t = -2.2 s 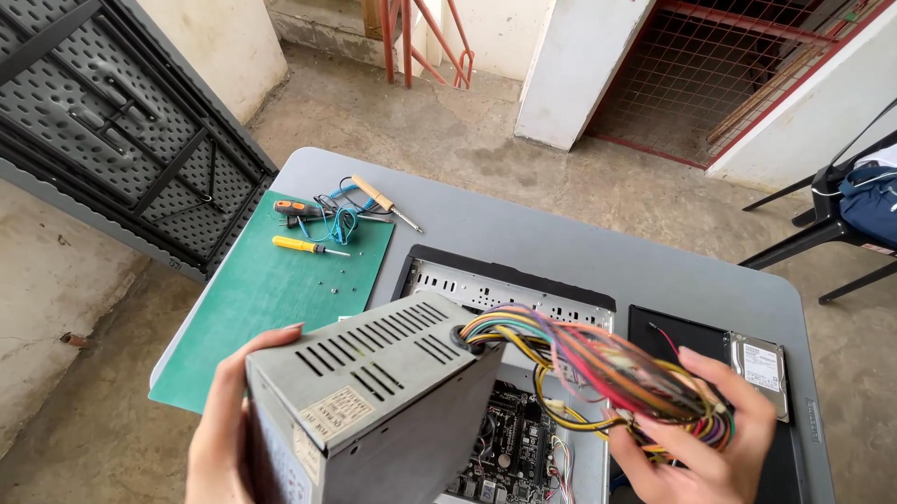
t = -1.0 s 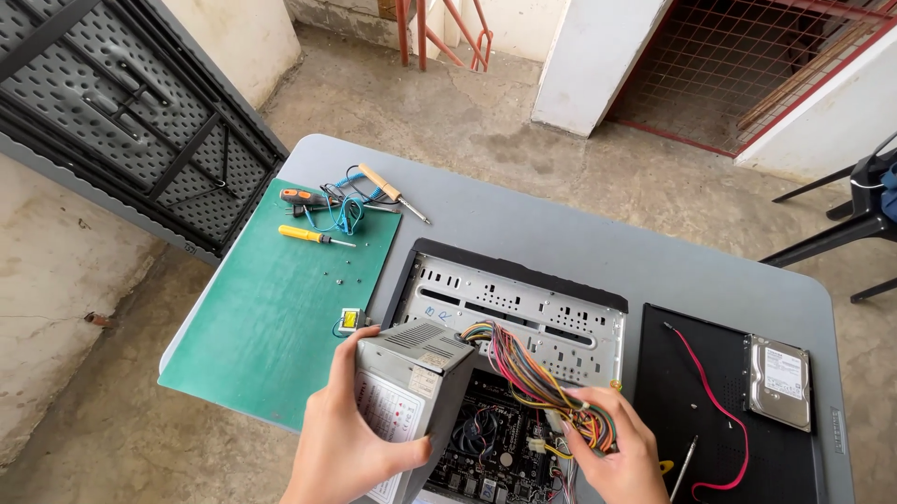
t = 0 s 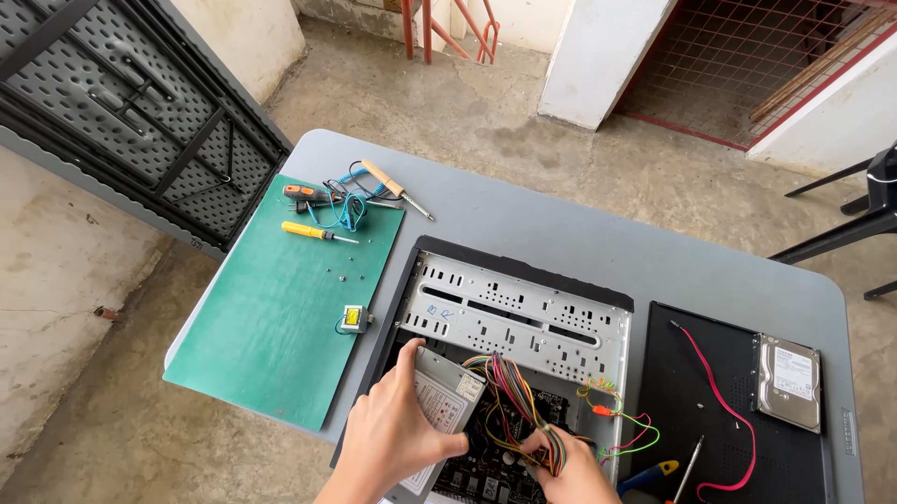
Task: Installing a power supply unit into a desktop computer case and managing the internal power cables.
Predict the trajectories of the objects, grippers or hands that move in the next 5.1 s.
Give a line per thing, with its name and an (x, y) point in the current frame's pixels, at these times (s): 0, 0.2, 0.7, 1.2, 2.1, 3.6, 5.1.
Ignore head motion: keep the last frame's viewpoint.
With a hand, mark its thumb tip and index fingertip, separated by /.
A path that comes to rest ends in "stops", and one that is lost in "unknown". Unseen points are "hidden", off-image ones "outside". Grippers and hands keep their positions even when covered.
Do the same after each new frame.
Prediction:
grey metal power supply unit: (432, 413) (429, 416) (425, 416) (432, 414) (429, 414) (429, 416) (404, 417)
bundle of multicoloured power cables: (519, 400) (520, 401) (500, 386) (498, 373) (501, 374) (505, 373) (530, 387)
left hand: (460, 443)/(418, 344) (453, 437)/(410, 346) (451, 430)/(400, 348) (461, 424)/(400, 350) (457, 422)/(397, 350) (456, 422)/(397, 351) (356, 392)/(358, 376)
right hand: (536, 465)/(525, 451) (522, 459)/(524, 424) (523, 410)/(510, 374) (467, 432)/(513, 364) (552, 408)/(514, 383) (547, 402)/(536, 388) (426, 370)/(419, 362)

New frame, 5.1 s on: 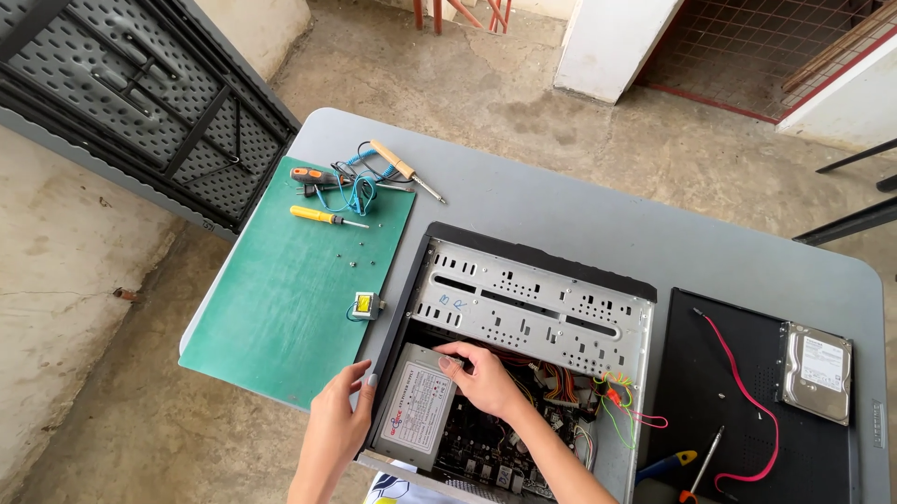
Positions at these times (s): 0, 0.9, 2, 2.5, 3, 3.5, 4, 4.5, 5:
bundle of multicoloured power cables: (554, 381) (554, 381) (554, 381) (554, 381) (554, 381) (539, 366) (531, 364) (533, 367) (526, 366)
left hand: (370, 381)/(371, 364) (404, 466)/(340, 424) (349, 455)/(368, 407) (352, 449)/(369, 406) (332, 449)/(354, 394) (473, 415)/(454, 341) (441, 410)/(413, 342) stops
right hand: (440, 360)/(433, 350) (427, 355)/(425, 341) (398, 366)/(411, 336) (395, 359)/(398, 360) (430, 356)/(430, 347) (534, 402)/(575, 374) (554, 394)/(566, 354) (549, 397)/(561, 370) (538, 391)/(564, 403)

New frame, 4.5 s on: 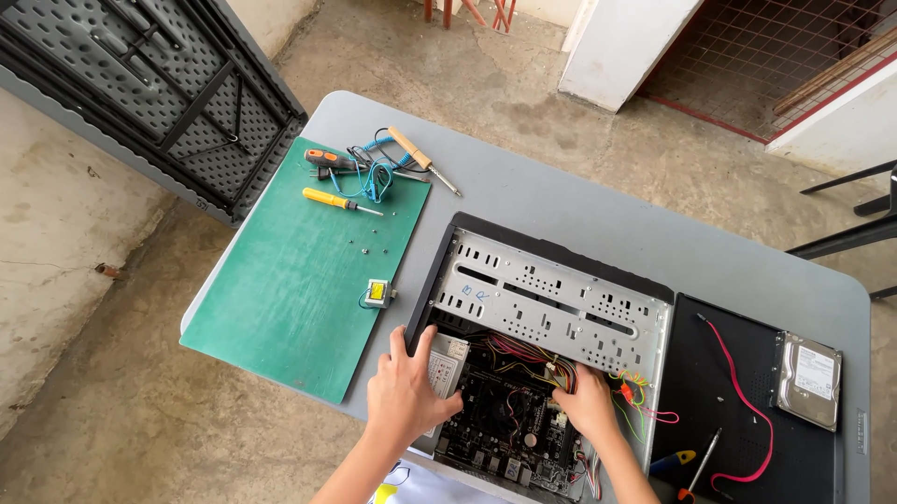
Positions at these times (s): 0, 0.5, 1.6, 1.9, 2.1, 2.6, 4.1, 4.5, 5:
bundle of multicoloured power cables: (542, 360) (537, 358) (515, 356) (516, 354) (514, 356) (515, 356) (511, 347) stops
right hand: (557, 390)/(569, 364) (547, 383)/(574, 396) (546, 384)/(553, 385) (546, 382)/(552, 386) (551, 385)/(554, 391) (553, 387)/(553, 388) (534, 359)/(537, 359) (528, 348)/(525, 337) (517, 341)/(516, 344)

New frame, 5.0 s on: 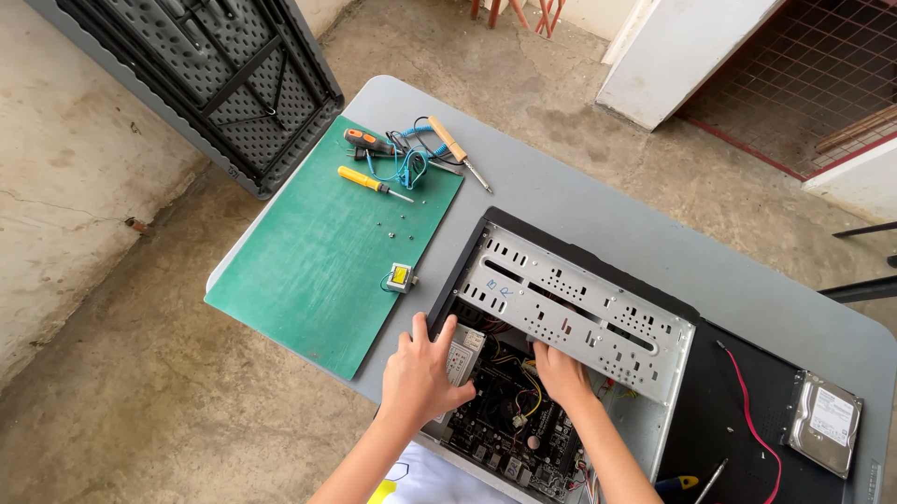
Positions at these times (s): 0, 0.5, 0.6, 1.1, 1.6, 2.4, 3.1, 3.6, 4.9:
grey metal power supply unit: (457, 363) (457, 364) (457, 364) (447, 382) (439, 383) (441, 383) (442, 388) (442, 390) (462, 361)
bundle of multicoloured power cables: (530, 344) (530, 345) (531, 347) (548, 354) stops
left hand: (473, 388)/(451, 321) (473, 385)/(451, 320) (473, 385)/(450, 320) (382, 365)/(377, 336) (389, 382)/(406, 346) (415, 434)/(413, 421) (419, 436)/(415, 418) (388, 415)/(392, 410) (428, 351)/(428, 316)
right hand: (535, 341)/(533, 344) (564, 374)/(543, 345) (560, 362)/(546, 340) (492, 356)/(500, 340) (454, 328)/(455, 328) (449, 335)/(475, 330) (447, 335)/(442, 349) (445, 341)/(446, 338) (579, 500)/(574, 490)

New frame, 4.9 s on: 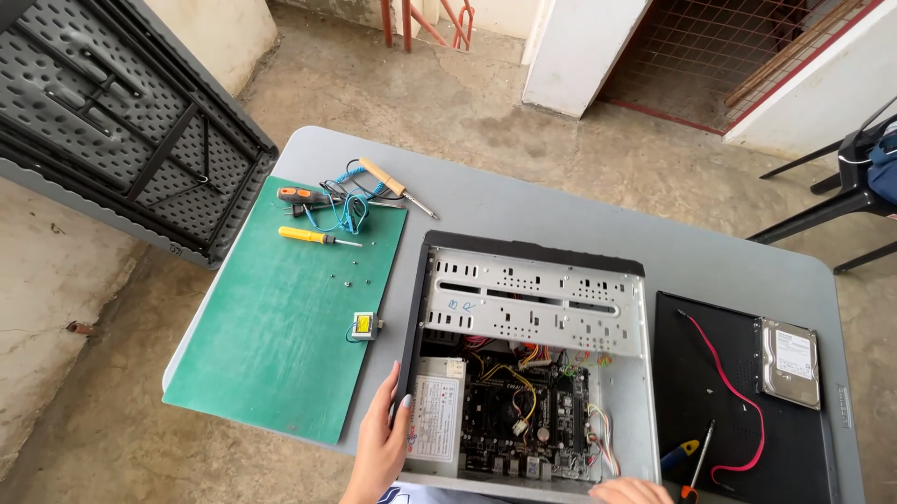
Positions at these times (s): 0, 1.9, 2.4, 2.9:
open desktop computer case: (530, 367) (536, 342) (540, 345) (550, 344)
long screwdriver with orange and black handle: (698, 465) hidden (768, 402) (739, 377)
left hand: (404, 402)/(397, 365) (434, 381)/(421, 346) (437, 385)/(422, 352) (443, 383)/(429, 346)

